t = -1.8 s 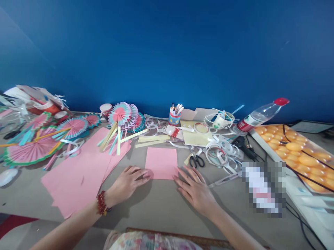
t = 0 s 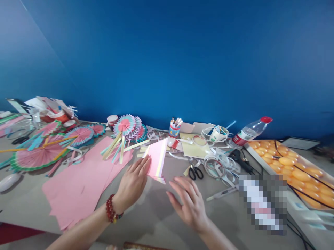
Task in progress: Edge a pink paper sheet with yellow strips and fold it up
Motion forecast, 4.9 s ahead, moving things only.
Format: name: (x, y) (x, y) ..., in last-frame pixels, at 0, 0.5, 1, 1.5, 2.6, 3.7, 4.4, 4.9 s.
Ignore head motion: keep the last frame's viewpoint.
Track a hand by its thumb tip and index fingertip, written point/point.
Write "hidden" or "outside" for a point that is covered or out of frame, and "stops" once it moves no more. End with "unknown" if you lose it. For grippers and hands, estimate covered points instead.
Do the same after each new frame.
pink paper sheet edged with yellow strips: (156, 160) (159, 170) (159, 172) stops
left hand: (144, 175)/(153, 161) (152, 180)/(159, 175) (152, 182)/(155, 181) (150, 186)/(152, 186) (147, 179)/(146, 184) stops
right hand: (172, 193)/(167, 182) (173, 183)/(168, 182) (175, 185)/(175, 188) (173, 190)/(174, 195) (173, 186)/(173, 189) (174, 185)/(173, 187) stops

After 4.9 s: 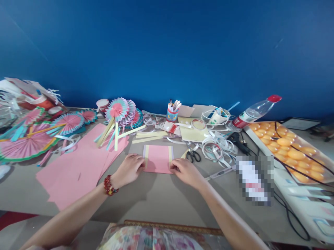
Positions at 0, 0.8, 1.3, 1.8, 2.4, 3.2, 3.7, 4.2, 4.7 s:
left hand: (142, 165)/(143, 169) (142, 165)/(143, 168) (143, 164)/(143, 167) (143, 165)/(143, 167) (143, 164)/(143, 168) (143, 164)/(144, 168) (141, 164)/(143, 169) (152, 181)/(160, 169) (157, 202)/(161, 170)
right hand: (173, 168)/(172, 172) (173, 169)/(172, 170) (173, 169)/(172, 171) (174, 169)/(172, 171) (173, 169)/(172, 171) (173, 168)/(172, 171) (172, 170)/(171, 171) (170, 174)/(166, 173) (174, 183)/(166, 173)

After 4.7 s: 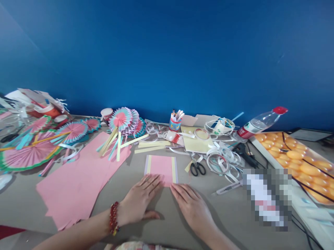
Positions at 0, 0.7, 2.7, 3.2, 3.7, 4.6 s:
left hand: (160, 220)/(164, 184) (150, 210)/(153, 181) unknown
right hand: (177, 198)/(169, 187) (177, 203)/(171, 188) (175, 190)/(171, 186) (174, 190)/(170, 186) (175, 189)/(171, 186) (166, 194)/(162, 188)

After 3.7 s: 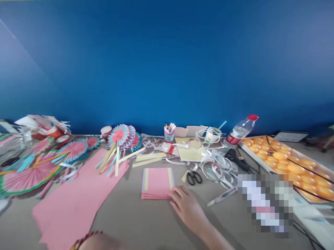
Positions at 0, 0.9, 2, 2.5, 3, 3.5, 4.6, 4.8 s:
right hand: (174, 202)/(169, 199) (164, 206)/(159, 199) (173, 202)/(170, 204) (172, 200)/(172, 205) (171, 195)/(171, 199) (172, 193)/(171, 196) (172, 194)/(172, 197) (173, 195)/(173, 198)

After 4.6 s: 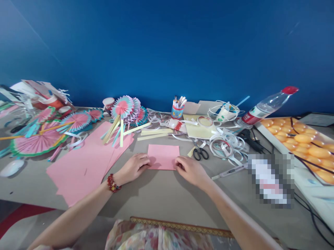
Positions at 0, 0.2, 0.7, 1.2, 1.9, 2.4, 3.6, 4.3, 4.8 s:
left hand: (150, 164)/(150, 168) (150, 163)/(150, 168) (150, 164)/(150, 168) (150, 164)/(150, 168) (148, 168)/(159, 167) (147, 180)/(156, 167) (169, 202)/(170, 167) (145, 169)/(150, 172) (159, 167)/(160, 171)
right hand: (178, 166)/(177, 168) (178, 166)/(179, 169) (179, 167)/(178, 168) (179, 166)/(178, 169) (182, 170)/(175, 171) (180, 181)/(175, 169) (173, 182)/(171, 168) (178, 169)/(174, 169) (167, 182)/(159, 173)

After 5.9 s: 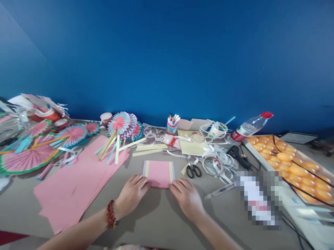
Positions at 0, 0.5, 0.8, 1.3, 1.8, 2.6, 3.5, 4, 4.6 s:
left hand: (148, 186)/(151, 185) (147, 179)/(148, 182) (147, 177)/(147, 182) (147, 173)/(147, 176) (146, 172)/(146, 176) (147, 174)/(147, 177) stops
right hand: (173, 187)/(170, 189) (172, 182)/(171, 184) (171, 179)/(171, 182) (171, 177)/(170, 179) (170, 178)/(171, 179) (170, 178)/(170, 179) (171, 178)/(170, 180) (174, 178)/(173, 182) (174, 179)/(174, 181)

